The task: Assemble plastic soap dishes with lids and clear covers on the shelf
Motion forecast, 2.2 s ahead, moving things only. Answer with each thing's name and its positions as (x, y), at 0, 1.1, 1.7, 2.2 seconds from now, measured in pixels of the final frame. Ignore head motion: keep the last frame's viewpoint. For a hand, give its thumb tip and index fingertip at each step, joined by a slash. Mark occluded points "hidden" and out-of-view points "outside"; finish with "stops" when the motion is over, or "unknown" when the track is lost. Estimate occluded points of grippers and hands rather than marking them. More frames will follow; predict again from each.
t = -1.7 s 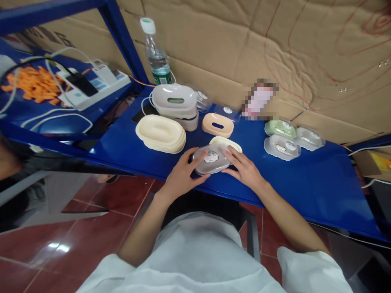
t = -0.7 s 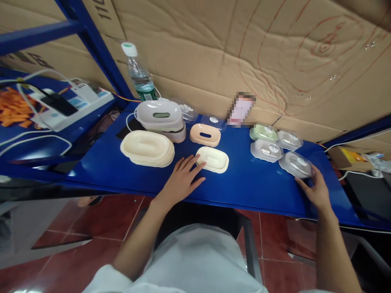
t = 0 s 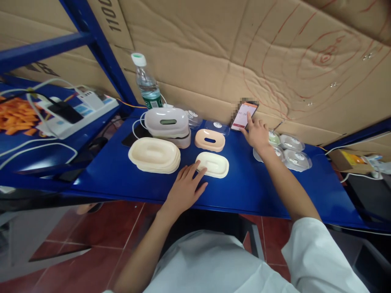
cream oval base tray: (213, 164) (210, 178) stops
peach slotted soap dish shell: (210, 140) (209, 163) (208, 169) (209, 169)
clear cover with sticker: (216, 128) (216, 128) (215, 129) (216, 141)
left hand: (205, 182)/(207, 169) (202, 178)/(199, 157) (202, 180)/(204, 172) (204, 182)/(205, 174)
right hand: (241, 128)/(249, 113) (220, 175)/(213, 167) (216, 144)/(216, 131) (224, 158)/(219, 146)

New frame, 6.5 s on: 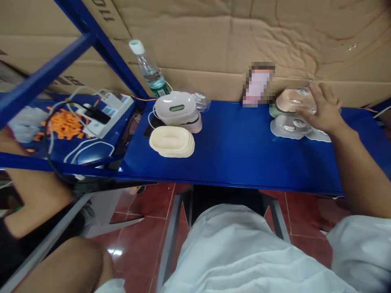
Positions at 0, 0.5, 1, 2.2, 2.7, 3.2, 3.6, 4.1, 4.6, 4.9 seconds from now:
gray slotted soap dish shell: (176, 107) (176, 107) (176, 108) (232, 134) (228, 136) (228, 138) (228, 137) (227, 132) (231, 131) (232, 134)
cream oval base tray: (171, 139) (171, 139) (171, 141) (235, 151) hidden hidden hidden hidden hidden hidden
clear cover with sticker: hidden hidden hidden hidden (196, 96) (193, 95) (203, 97) (222, 98) (233, 130) (232, 131)
right hand: (295, 107)/(308, 93) (233, 136)/(227, 125) (187, 120)/(178, 111) (240, 146)/(235, 144) (238, 153)/(233, 146) (201, 111)/(197, 92) (209, 106)/(206, 95) (237, 111)/(234, 100) (239, 152)/(240, 128) (237, 152)/(237, 127)

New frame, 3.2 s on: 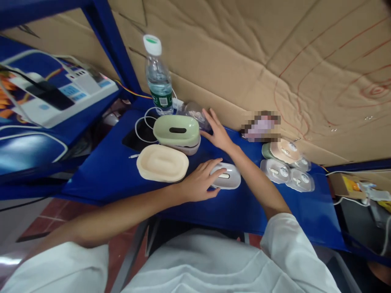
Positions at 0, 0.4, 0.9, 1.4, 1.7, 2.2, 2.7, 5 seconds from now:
gray slotted soap dish shell: (224, 176) (224, 174) (225, 169) (230, 167) (232, 173) (231, 172) (230, 180) (313, 174)
clear cover with sticker: (197, 115) (207, 120) (231, 134) (231, 166) (232, 171) (232, 170) (233, 177) (316, 173)
left hand: (218, 188)/(226, 173) (217, 189)/(225, 174) (214, 182)/(220, 159) (212, 185)/(218, 162) (217, 185)/(222, 161) (216, 185)/(221, 162) (218, 186)/(224, 162) (154, 181)/(160, 171)
right hand: (200, 132)/(202, 112) (210, 130)/(210, 118) (240, 151)/(240, 140) (229, 188)/(238, 168) (227, 188)/(235, 167) (227, 188)/(231, 168) (232, 189)/(232, 169) (315, 162)/(325, 141)

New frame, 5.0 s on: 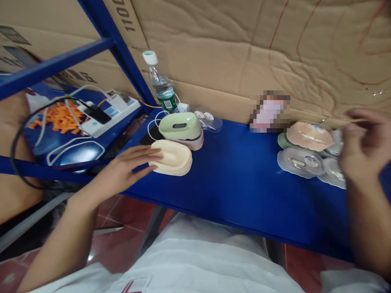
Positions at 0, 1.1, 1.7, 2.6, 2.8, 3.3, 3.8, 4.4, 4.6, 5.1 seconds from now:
green slotted soap dish shell: (180, 126) (235, 151) (224, 165) (227, 170) (227, 171) (226, 168) (229, 171) (326, 154) (314, 156) (312, 158)
cream oval base tray: (170, 155) (224, 166) (225, 178) hidden hidden hidden hidden hidden hidden hidden
clear cover with sticker: hidden (208, 121) (208, 121) (230, 157) (228, 167) (226, 165) (229, 167) (330, 150) (317, 152) (315, 154)
cream oval base tray: hidden (170, 158) (170, 158) (170, 158) (170, 158) (170, 158) (170, 158) (170, 158) (170, 158) (181, 163)
left hand: (158, 170)/(164, 162) (220, 181)/(229, 179) (218, 180)/(225, 173) (221, 182)/(229, 160) (221, 182)/(229, 160) (221, 182)/(227, 158) (221, 186)/(228, 159) (222, 187)/(231, 168) (221, 190)/(234, 179) (175, 181)/(182, 172)
right hand: (344, 130)/(354, 99) (244, 166)/(241, 159) (235, 173)/(228, 164) (246, 171)/(241, 160) (239, 186)/(233, 175) (238, 184)/(230, 172) (238, 185)/(231, 167) (337, 171)/(347, 146) (322, 171)/(326, 149) (294, 173)/(291, 161)

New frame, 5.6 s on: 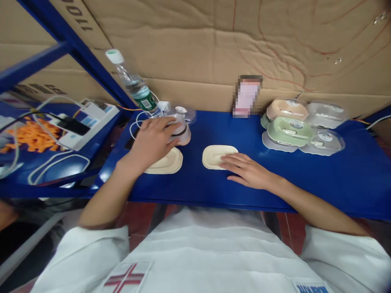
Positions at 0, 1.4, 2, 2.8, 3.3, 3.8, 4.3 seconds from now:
gray slotted soap dish shell: (171, 127) (225, 156) (223, 154) (218, 154) (223, 154) (220, 155) (219, 156)
clear cover with sticker: (182, 113) (182, 113) (182, 113) (176, 113) (224, 148) (220, 151) (219, 152)
left hand: (179, 138)/(184, 127) (218, 169)/(218, 148) (214, 165)/(216, 160) (181, 114)/(181, 110) (215, 159)/(223, 151) (214, 164)/(218, 151) (217, 169)/(216, 146)
right hand: (228, 179)/(218, 167) (232, 171)/(228, 163) (234, 169)/(227, 161) (231, 171)/(224, 157) (232, 168)/(234, 143) (232, 168)/(222, 153) (235, 167)/(224, 155)

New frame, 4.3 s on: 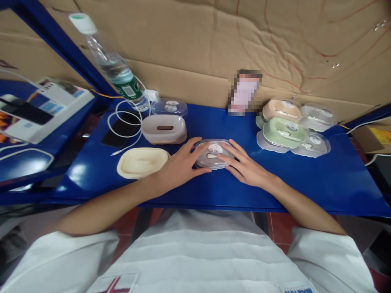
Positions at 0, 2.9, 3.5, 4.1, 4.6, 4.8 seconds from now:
gray slotted soap dish shell: (213, 156) hidden (262, 163) (233, 161) (231, 157) (234, 162)
cream oval base tray: hidden hidden (236, 173) (230, 195) (224, 182) (223, 182)
clear cover with sticker: (214, 152) hidden (262, 159) (232, 156) (224, 136) (218, 129)
left hand: (210, 170)/(210, 145) (215, 178)/(220, 173) (214, 192)/(228, 188) (218, 198)/(216, 198) (216, 194)/(217, 188) (213, 195)/(216, 187)

